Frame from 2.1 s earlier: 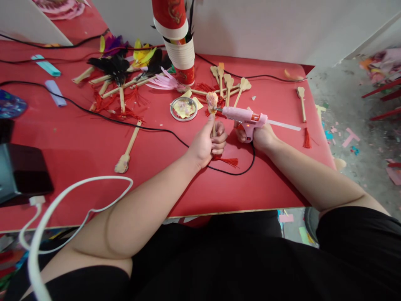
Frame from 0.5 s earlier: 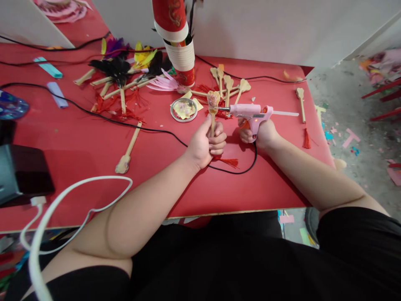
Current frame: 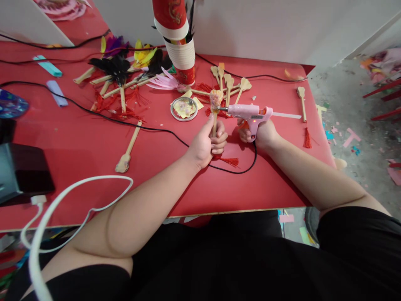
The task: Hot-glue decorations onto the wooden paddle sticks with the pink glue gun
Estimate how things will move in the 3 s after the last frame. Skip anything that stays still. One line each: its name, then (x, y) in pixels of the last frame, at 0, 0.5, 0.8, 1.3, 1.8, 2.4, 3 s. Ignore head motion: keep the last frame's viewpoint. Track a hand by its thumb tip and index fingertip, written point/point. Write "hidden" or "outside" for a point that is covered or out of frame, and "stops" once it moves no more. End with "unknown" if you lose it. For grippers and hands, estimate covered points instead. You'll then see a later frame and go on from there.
right hand: (246, 102)/(240, 120) (248, 101)/(243, 121) (250, 98)/(243, 121) (251, 98)/(243, 120) (254, 96)/(244, 122) (246, 102)/(242, 124) (246, 100)/(245, 124)

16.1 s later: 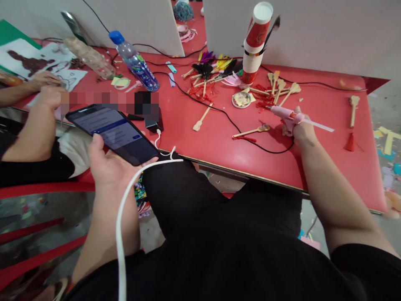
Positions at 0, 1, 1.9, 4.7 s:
black smartphone: (113, 134) (113, 134) (120, 134) (128, 132)
left hand: (88, 129)/(129, 131) (119, 134)/(130, 136) (122, 141)/(125, 132) (116, 132)/(134, 128)

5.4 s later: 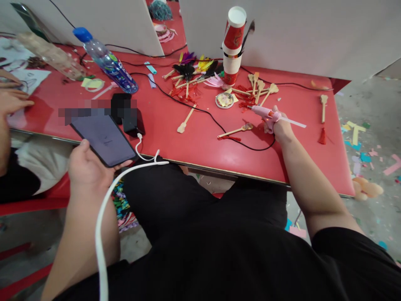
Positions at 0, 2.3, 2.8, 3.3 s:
left hand: (88, 137)/(110, 133) (92, 139)/(115, 130) (98, 138)/(119, 131) (101, 138)/(120, 131)

